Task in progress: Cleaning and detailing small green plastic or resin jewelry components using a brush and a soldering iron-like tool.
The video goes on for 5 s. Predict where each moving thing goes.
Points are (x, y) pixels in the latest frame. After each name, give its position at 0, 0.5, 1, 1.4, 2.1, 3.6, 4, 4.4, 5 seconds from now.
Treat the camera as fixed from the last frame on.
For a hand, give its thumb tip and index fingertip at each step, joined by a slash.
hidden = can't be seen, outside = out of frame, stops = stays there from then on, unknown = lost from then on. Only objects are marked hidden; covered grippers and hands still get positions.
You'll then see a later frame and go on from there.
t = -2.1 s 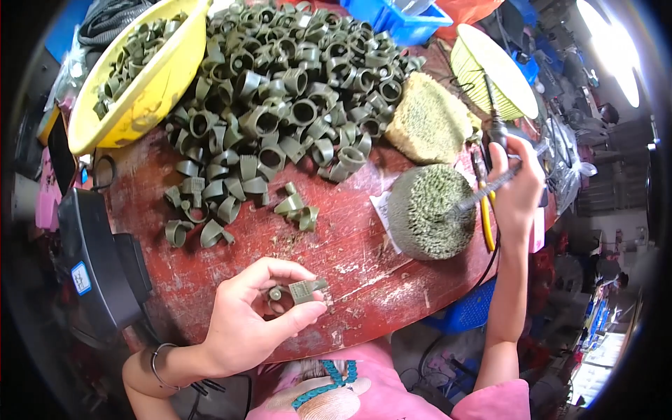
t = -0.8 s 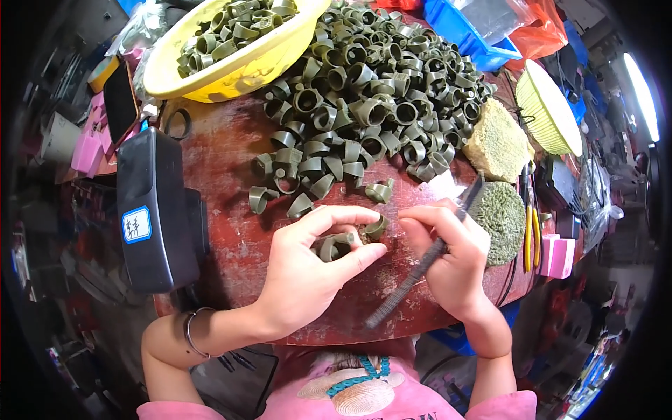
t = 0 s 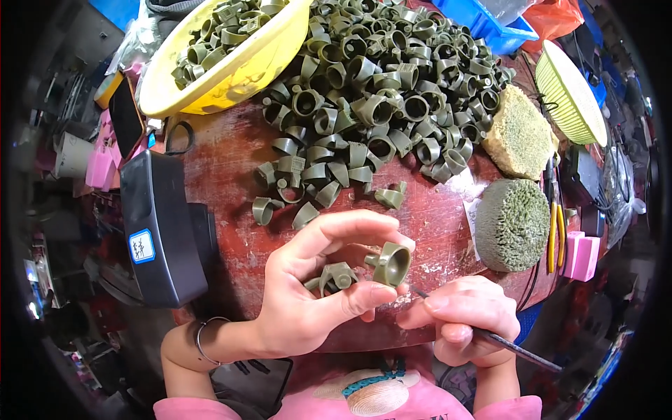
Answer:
flat metal carving blade: (486, 333) (474, 328) (496, 305) (495, 315) (506, 313) (459, 284) (462, 284) (425, 243) (478, 285)
green wax ring: (315, 285) (313, 286) (315, 289) (315, 291) (326, 290) (313, 305) (321, 306) hidden hidden
green wax ring: (337, 279) (337, 281) (340, 286) (341, 289) (354, 290) (345, 302) (354, 300) (334, 259) (328, 263)
green wax ring: (392, 264) (389, 270) (393, 276) (392, 277) (399, 279) (401, 279) (403, 275) (359, 218) (346, 222)
green wax ring: (391, 195) (391, 195) (391, 195) (391, 195) (391, 195) (391, 195) (391, 195) (384, 198) (379, 255)
left hand: (395, 292)/(379, 222) (384, 298)/(381, 239) (392, 309)/(385, 244) (392, 308)/(392, 252) (396, 303)/(400, 259) (380, 304)/(374, 285) (386, 301)/(386, 279) (358, 243)/(376, 230) (377, 282)/(380, 229)
right hand: (426, 330)/(426, 302) (418, 329)/(416, 298) (445, 301)/(434, 276) (436, 315)/(427, 296) (477, 319)/(442, 287) (413, 299)/(422, 269) (415, 294)/(419, 267) (403, 212)/(412, 182) (432, 273)/(434, 231)

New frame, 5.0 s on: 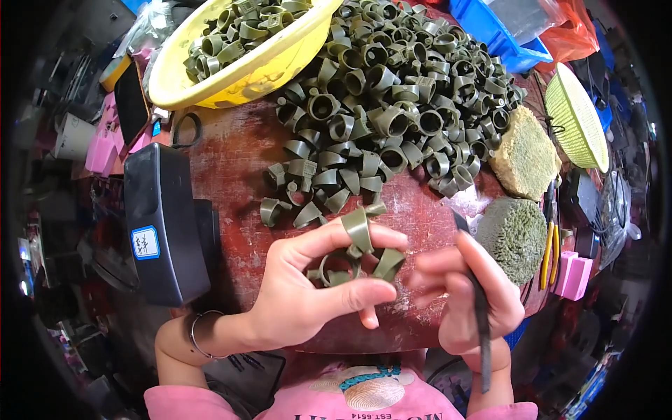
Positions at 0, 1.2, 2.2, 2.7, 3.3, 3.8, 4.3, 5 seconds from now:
flat metal carving blade: (480, 299) (494, 316) (455, 294) (487, 291) (436, 260) (428, 275) (448, 297) (482, 318)
green wax ring: (338, 269) (336, 275) (353, 302) (356, 304) (336, 268) (322, 253) (331, 272) (328, 276)
green wax ring: (358, 230) (370, 231) (378, 253) (380, 256) (351, 235) (316, 217) (337, 230) (349, 237)
green wax ring: (388, 265) (390, 267) (386, 285) (388, 291) (359, 274) (359, 276) stops
green wax ring: hidden (463, 176) (463, 176) (463, 176) (434, 223) (394, 239) (390, 264) (395, 272)
left hand: (385, 291)/(390, 239) (394, 302)/(400, 249) (398, 305)/(407, 259) (401, 311)/(411, 266) (383, 275)/(389, 252) (377, 258)/(374, 222) (390, 295)/(390, 237) (394, 294)/(405, 247)
right hand: (437, 285)/(444, 246) (460, 329)/(447, 294) (410, 296)/(417, 268) (452, 239)/(458, 217) (424, 228)/(433, 202) (405, 237)/(409, 220) (414, 252)/(419, 226) (446, 335)/(435, 293)

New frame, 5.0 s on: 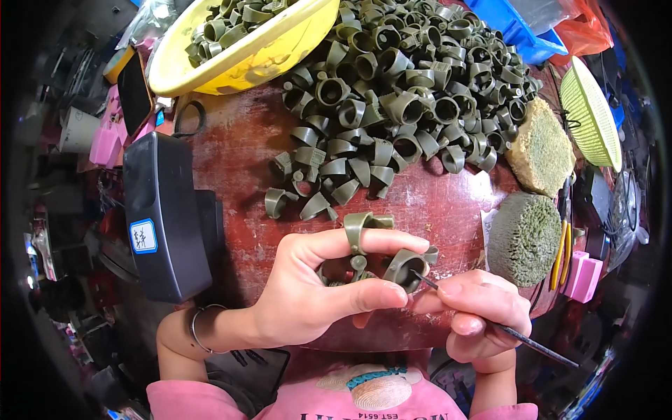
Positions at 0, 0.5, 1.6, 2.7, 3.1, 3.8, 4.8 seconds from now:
flat metal carving blade: (496, 323) (500, 323) (504, 322) (468, 294) (478, 289) (478, 289) (466, 314)
green wax ring: (334, 273) (337, 273) (342, 273) (345, 292) (337, 291) (343, 298) (347, 286)
green wax ring: (357, 231) (360, 231) (366, 227) (364, 247) (360, 243) (364, 256) (342, 249)
green wax ring: (362, 277) (363, 276) (369, 277) (368, 286) (363, 289) (370, 293) (372, 286)
green wax ring: (405, 270) (404, 271) (408, 274) (407, 276) (416, 276) (418, 275) (375, 246)
green wax ring: (428, 255) (428, 255) (428, 255) (428, 255) (428, 255) (428, 255) (413, 276)
left hand: (404, 294)/(417, 243) (406, 296)/(407, 242) (410, 301)/(411, 253) (398, 295)/(409, 241) (398, 306)/(400, 251) (404, 303)/(399, 282) (410, 302)/(413, 252)
right hand: (457, 341)/(447, 294) (427, 330)/(442, 292) (448, 324)/(446, 295) (424, 288)/(438, 264) (442, 287)/(448, 266) (447, 287)/(451, 264) (421, 293)/(428, 270)

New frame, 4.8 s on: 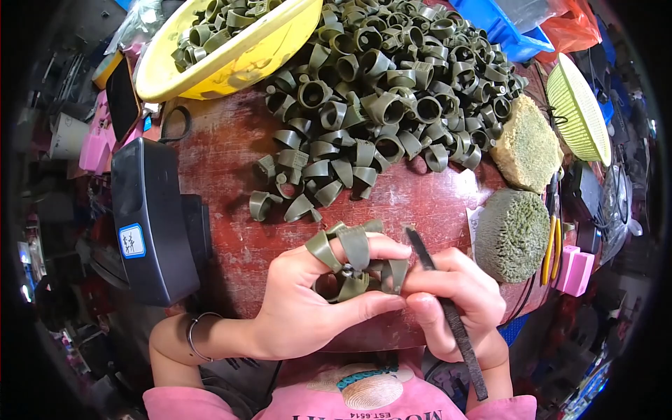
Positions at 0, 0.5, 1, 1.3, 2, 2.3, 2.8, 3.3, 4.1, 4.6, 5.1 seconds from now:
flat metal carving blade: (449, 310) (486, 309) (487, 305) (486, 313) (478, 340) (504, 311) (482, 324) (484, 326) (478, 317) (453, 295) (458, 293)
green wax ring: (330, 286) (313, 279) (314, 277) (318, 278) (328, 275) (322, 280) (331, 295) (338, 301) (332, 293) (319, 293) (324, 302)
green wax ring: (323, 250) (302, 242) (306, 242) (311, 245) (327, 245) (319, 247) (337, 263) (348, 274) (328, 258) (301, 255) (317, 266)
green wax ring: (354, 285) (339, 278) (340, 275) (342, 274) (353, 277) (346, 282) (352, 303) (360, 308) (349, 299) (343, 299) (347, 304)
green wax ring: (355, 246) (338, 235) (344, 234) (345, 236) (361, 238) (362, 236) (372, 266) (379, 280) (366, 255) (347, 233) (365, 263)
green wax ring: (394, 274) (384, 268) (382, 270) (386, 267) (391, 270) (387, 273) (398, 300) (401, 308) (386, 287) (388, 288) (396, 287)
left hand: (393, 300)/(393, 250) (387, 297)/(377, 245) (385, 292)/(383, 246) (382, 289)/(388, 241) (396, 295)/(392, 252) (392, 308)/(391, 252) (395, 335)/(402, 279) (400, 337)/(406, 301) (394, 313)/(392, 267) (389, 308)/(368, 259) (391, 310)/(376, 286)
right hand: (403, 290)/(408, 267) (438, 313)/(420, 289) (423, 306)/(433, 277) (414, 316)/(422, 288) (418, 319)/(419, 306) (451, 319)/(446, 291) (443, 343)/(434, 313) (430, 324)/(447, 298) (426, 321)/(429, 292) (405, 308)/(415, 281) (415, 302)/(420, 279)

